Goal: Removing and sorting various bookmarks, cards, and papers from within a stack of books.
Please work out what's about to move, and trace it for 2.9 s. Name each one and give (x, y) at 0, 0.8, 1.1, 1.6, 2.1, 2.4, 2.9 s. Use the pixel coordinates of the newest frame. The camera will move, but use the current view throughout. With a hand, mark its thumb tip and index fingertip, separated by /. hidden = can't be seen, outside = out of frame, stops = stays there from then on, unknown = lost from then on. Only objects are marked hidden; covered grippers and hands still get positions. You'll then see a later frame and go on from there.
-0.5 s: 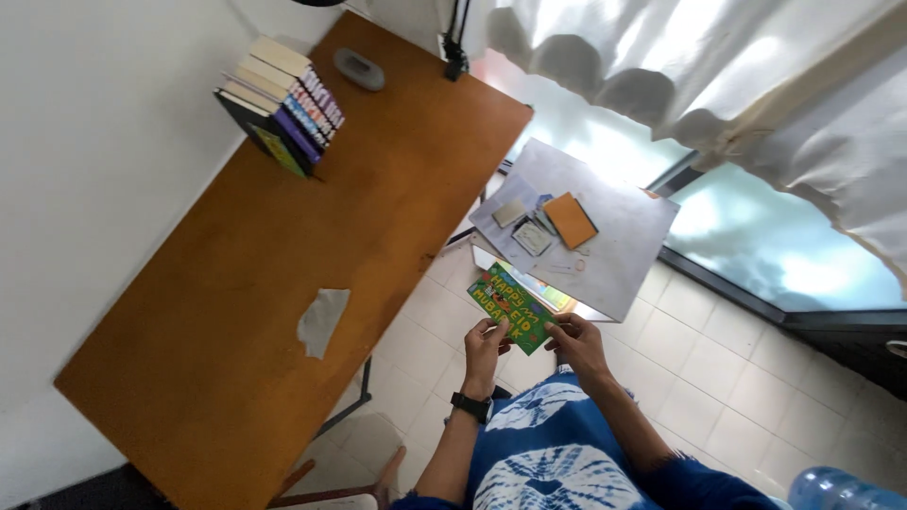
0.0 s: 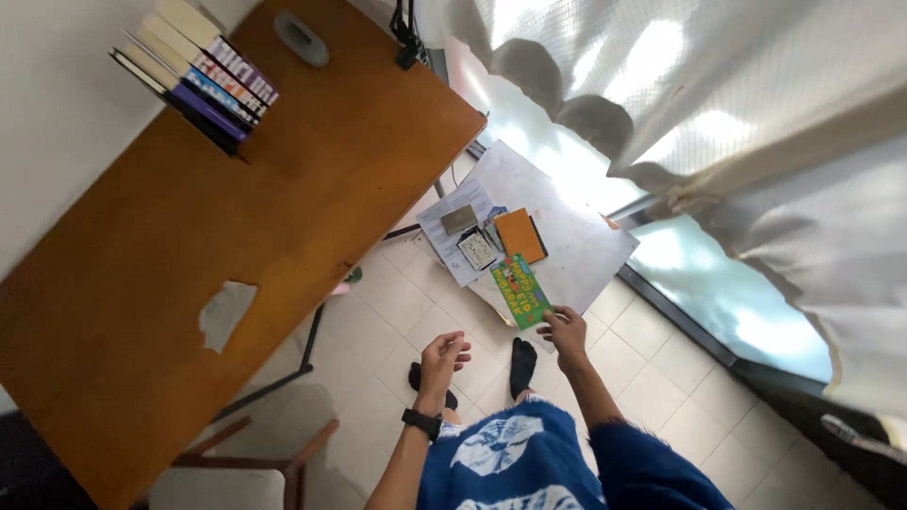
green Happy Eid Mubarak card: (520, 292) (533, 255) (533, 255) (533, 255) (533, 255) (533, 255) hidden
left hand: (458, 337)/(465, 333) (480, 312)/(485, 310) (469, 340)/(474, 334) (350, 368)/(359, 359) (241, 323)/(255, 313) (215, 239)/(236, 233) (172, 138)/(201, 144)
right hand: (545, 312)/(545, 310) (533, 264)/(549, 255) (521, 295)/(521, 286) (376, 339)/(377, 329) (263, 315)/(266, 302) (246, 232)/(252, 223) (230, 158)/(246, 150)

